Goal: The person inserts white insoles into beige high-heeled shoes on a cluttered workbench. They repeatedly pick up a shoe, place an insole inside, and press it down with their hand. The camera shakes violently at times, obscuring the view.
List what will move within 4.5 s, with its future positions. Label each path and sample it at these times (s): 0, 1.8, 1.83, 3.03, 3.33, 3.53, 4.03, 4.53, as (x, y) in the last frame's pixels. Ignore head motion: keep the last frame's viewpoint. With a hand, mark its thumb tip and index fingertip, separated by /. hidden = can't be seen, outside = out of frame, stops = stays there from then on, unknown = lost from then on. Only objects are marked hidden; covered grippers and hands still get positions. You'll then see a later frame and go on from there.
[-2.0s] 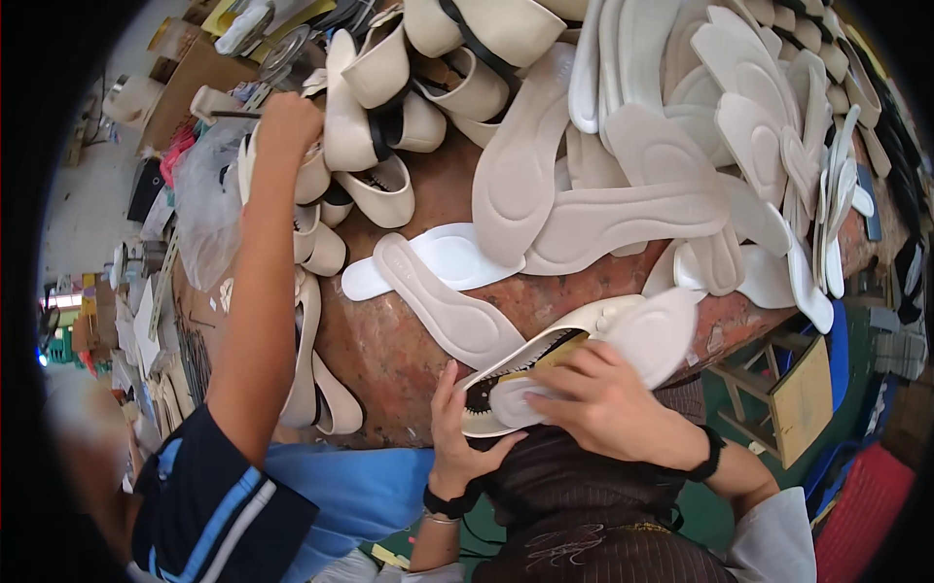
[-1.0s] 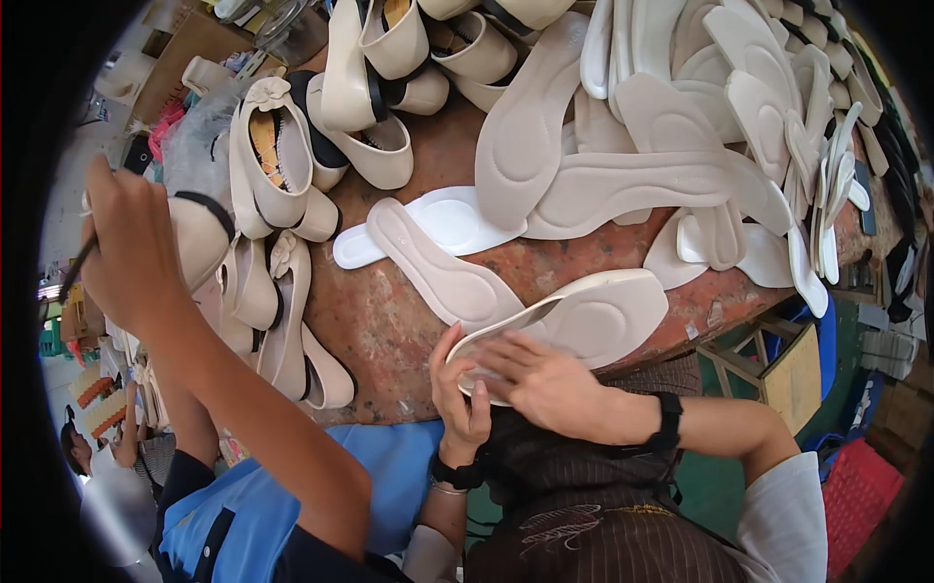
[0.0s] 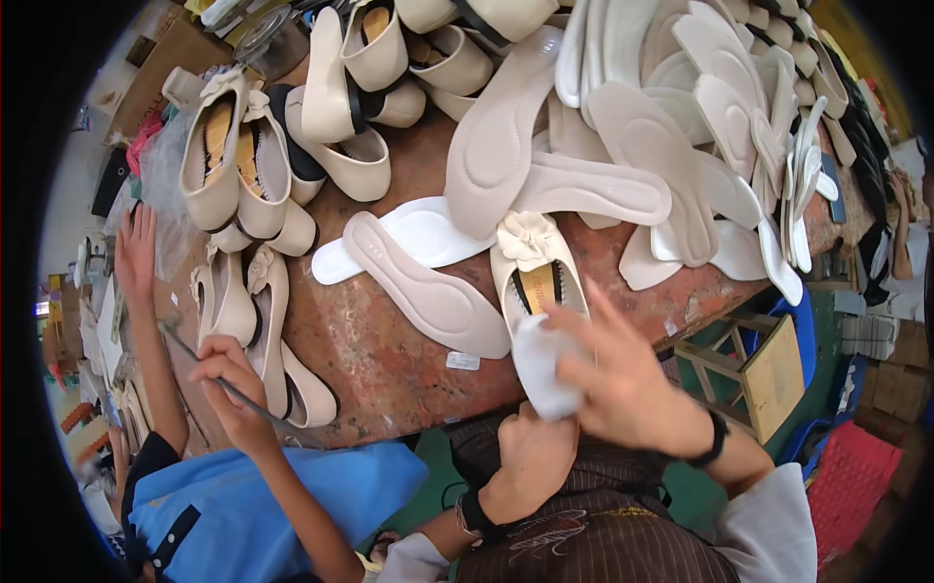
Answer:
beige shoe with flower: (537, 299) (509, 314) (508, 318) (190, 317) (218, 279) stops
beige padded insole: (549, 361) (512, 333) (514, 339) (194, 322) (219, 282) stops
beige padded insole: hidden hidden hidden (835, 188) (713, 177) (608, 257) (774, 269) (643, 292)
white padded insole: hidden hidden hidden hidden (691, 186) (575, 243) (534, 231) (534, 231)
left hand: (572, 424)/(567, 402) (528, 442)/(518, 425) (513, 451)/(505, 432) (255, 341)/(225, 329) (597, 371)/(482, 221) (613, 293)/(600, 245) (453, 174)/(402, 126) (380, 365)/(352, 346)
right hand: (566, 382)/(560, 348) (546, 344)/(519, 318) (561, 359)/(530, 338) (843, 199)/(841, 176) (723, 220)/(750, 91) (614, 312)/(595, 158) (799, 232)/(779, 202) (655, 247)/(623, 246)

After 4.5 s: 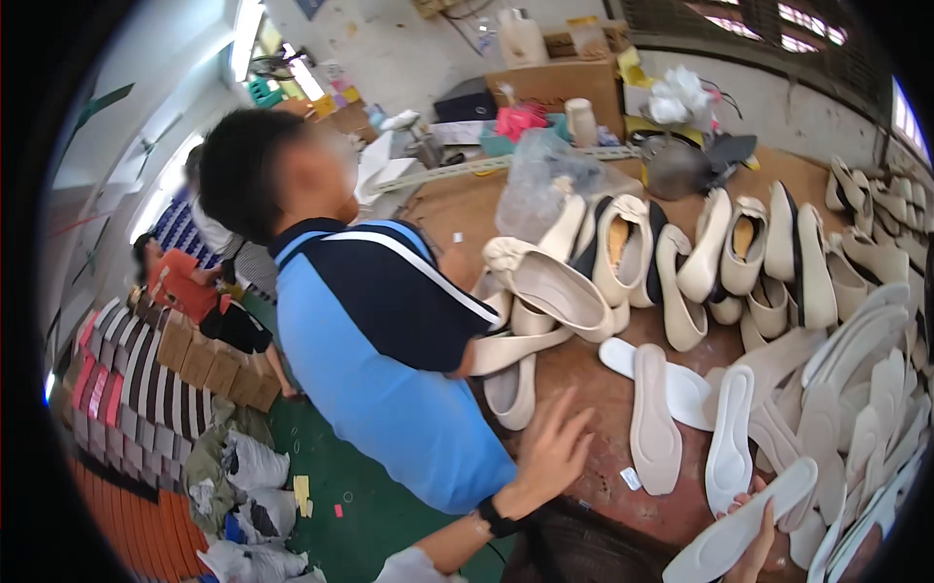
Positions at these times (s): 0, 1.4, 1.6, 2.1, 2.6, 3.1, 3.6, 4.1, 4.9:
beige shoe with flower: (623, 249) (657, 482) (661, 481) (656, 475) (657, 483) (682, 492) (695, 487) stops
beige padded insole: (741, 525) (681, 525) (648, 516) (639, 516) (644, 509) (666, 505) (658, 508) (662, 502) (648, 498)
left hand: (589, 436)/(590, 411) (584, 511)/(596, 449) (589, 521)/(569, 443) (585, 528)/(575, 437) (583, 480)/(583, 466) (605, 561)/(639, 533) (611, 570)/(639, 544) (618, 570)/(626, 554) (622, 565)/(645, 539)
right hand: (772, 500)/(754, 489) (632, 529)/(636, 504) (601, 516)/(601, 492) (590, 510)/(591, 494) (602, 512)/(603, 495) (704, 495)/(723, 464) (678, 502)/(698, 470) (678, 507)/(703, 481) (669, 487)/(692, 460)

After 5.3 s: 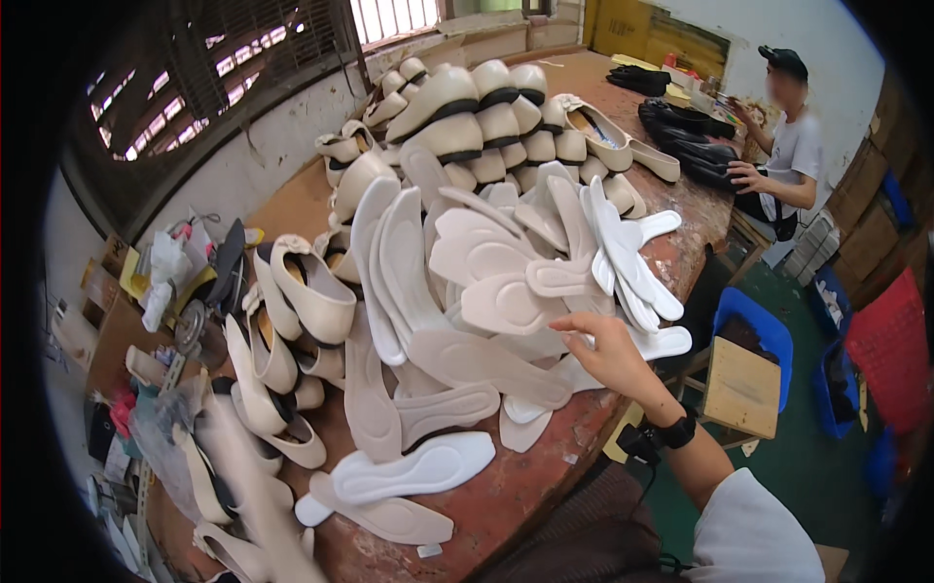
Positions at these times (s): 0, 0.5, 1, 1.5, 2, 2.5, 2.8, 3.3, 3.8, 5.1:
beige shoe with flower: (255, 488) (241, 531) (233, 562) (251, 543) stops
beige padded insole: (392, 548) (307, 563) (240, 564) (247, 544) stops
beige shoe with flower: (197, 474) (197, 474) (197, 474) (211, 483) (381, 508) (377, 498) (377, 498) (437, 547) (439, 544) (477, 484)
beige padded insole: hidden hidden (563, 172) (506, 158) (390, 325) (594, 393) (610, 385) (479, 508) (474, 541) (506, 529)
beige and white padded insole: hidden hidden hidden (464, 176) (387, 361) (380, 509) (293, 426) stops
left hand: outside (194, 539)/(183, 535) (277, 550)/(265, 545) (225, 488)/(222, 496) (408, 557)/(397, 554) (302, 508)/(301, 477) (361, 511)/(325, 484) outside/(419, 575) outside (537, 569)/(523, 560)
right hand: (569, 339)/(554, 327) (551, 241)/(558, 220) (561, 187)/(578, 152) (487, 153)/(483, 128) (378, 401)/(355, 305) (635, 349)/(592, 287) (630, 346)/(593, 311) (467, 562)/(445, 555) outside/(431, 579) (519, 546)/(502, 536)

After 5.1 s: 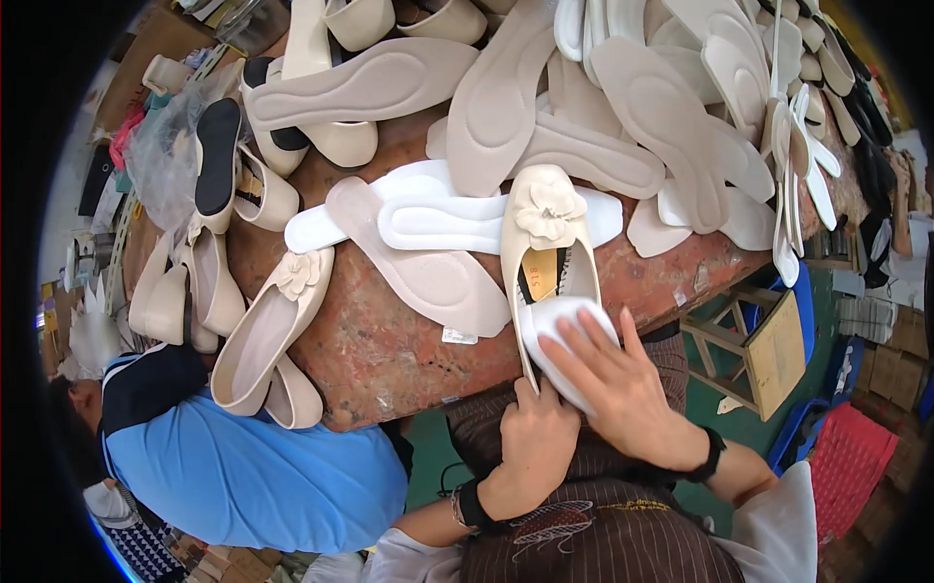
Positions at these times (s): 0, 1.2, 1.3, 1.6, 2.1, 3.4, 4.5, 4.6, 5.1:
beige shoe with flower: (550, 270) (534, 264) (531, 264) (433, 243) (101, 256) hidden hidden hidden hidden
beige padded insole: (566, 347) (519, 288) (514, 288) hidden hidden hidden hidden hidden hidden
beige shoe with flower: (216, 160) (216, 160) (216, 160) (216, 160) (216, 160) (490, 341) (494, 326) (495, 333) (562, 300)
beige padded insole: hidden hidden hidden hidden (849, 142) (605, 316) (527, 333) (523, 334) (573, 301)
left hand: (563, 414)/(554, 395) (560, 403)/(557, 362) (555, 405)/(553, 363) (359, 466)/(339, 417) (142, 283)/(129, 289) (384, 360)/(401, 353) (459, 409)/(410, 368) (450, 404)/(417, 375) (574, 428)/(566, 372)
right hand: (583, 381)/(573, 359) (518, 286)/(514, 251) (522, 298)/(512, 264) (775, 209)/(780, 191) (831, 190)/(846, 173) (590, 364)/(559, 341) (471, 406)/(439, 397) (482, 399)/(455, 383) (586, 245)/(581, 215)

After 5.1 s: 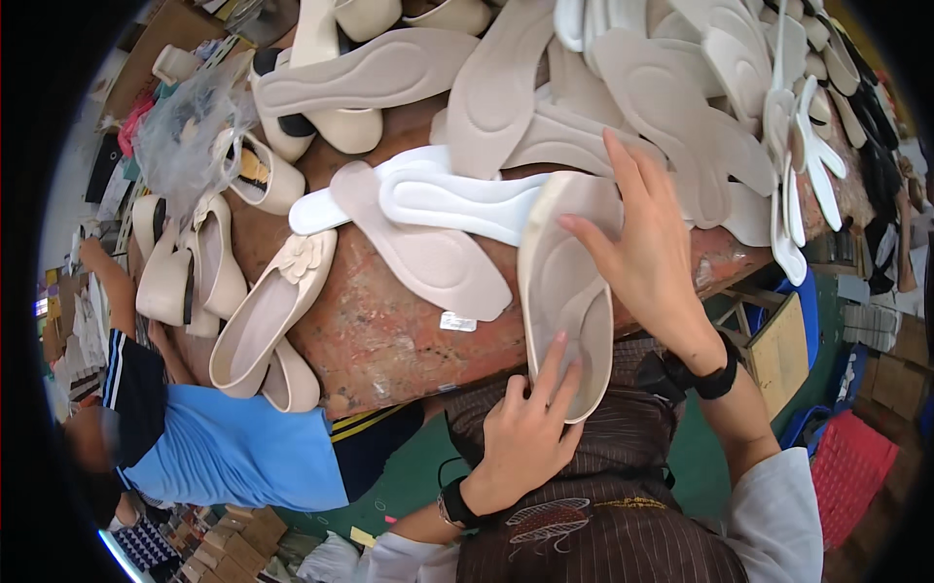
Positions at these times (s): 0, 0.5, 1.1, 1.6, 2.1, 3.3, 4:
beige and white padded insole: (368, 76) (368, 76) (368, 76) (368, 76) (368, 76) (368, 76) (332, 46)
beige shoe with flower: (562, 291) (556, 282) (561, 272) (557, 277) (545, 274) (138, 243) (185, 221)
beige padded insole: (572, 291) (546, 318) (559, 305) (554, 305) (545, 295) hidden hidden
beige shoe with flower: (263, 172) (263, 172) (263, 172) (263, 172) (263, 172) (263, 172) (227, 192)
beige padded insole: hidden hidden hidden hidden hidden (889, 202) (787, 261)
left hand: (571, 422)/(564, 364) (574, 422)/(566, 384) (576, 422)/(567, 388) (575, 425)/(563, 398) (577, 416)/(558, 382) (177, 222)/(168, 216) (231, 249)/(227, 253)
right hand: (585, 235)/(581, 205) (560, 320)/(540, 274) (561, 318)/(549, 266) (542, 299)/(543, 256) (564, 326)/(551, 288) (894, 218)/(901, 181) (846, 217)/(795, 172)

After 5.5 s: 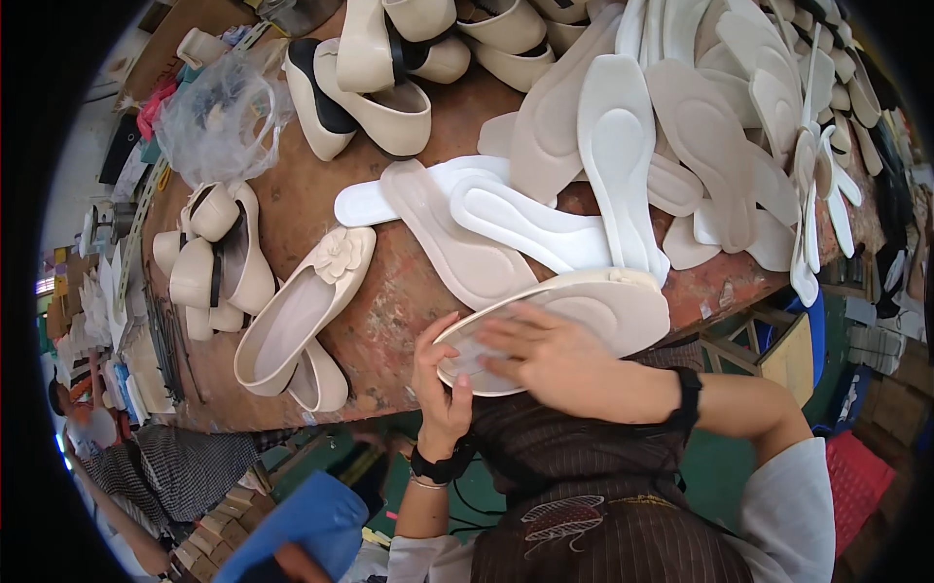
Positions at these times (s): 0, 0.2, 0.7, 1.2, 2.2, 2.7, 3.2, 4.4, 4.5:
beige shoe with flower: (537, 321) (545, 314) (622, 282) (616, 284) (622, 281) (621, 286) (619, 286) (168, 197) (171, 202)
beige padded insole: (562, 332) (567, 318) (628, 336) (605, 314) (609, 316) (610, 315) (608, 323) (169, 203) (172, 206)
left hand: (469, 370)/(454, 347) (490, 367)/(457, 336) (613, 418)/(611, 382) (608, 418)/(605, 385) (612, 414)/(600, 389) (606, 413)/(597, 378) (590, 408)/(604, 368) (236, 180)/(204, 151) (331, 133)/(290, 89)
right hand: (516, 376)/(494, 357) (538, 370)/(512, 353) (646, 368)/(651, 351) (607, 330)/(607, 279) (609, 330)/(610, 277) (599, 313)/(612, 262) (590, 310)/(575, 267) (827, 174)/(839, 146) (864, 175)/(871, 156)

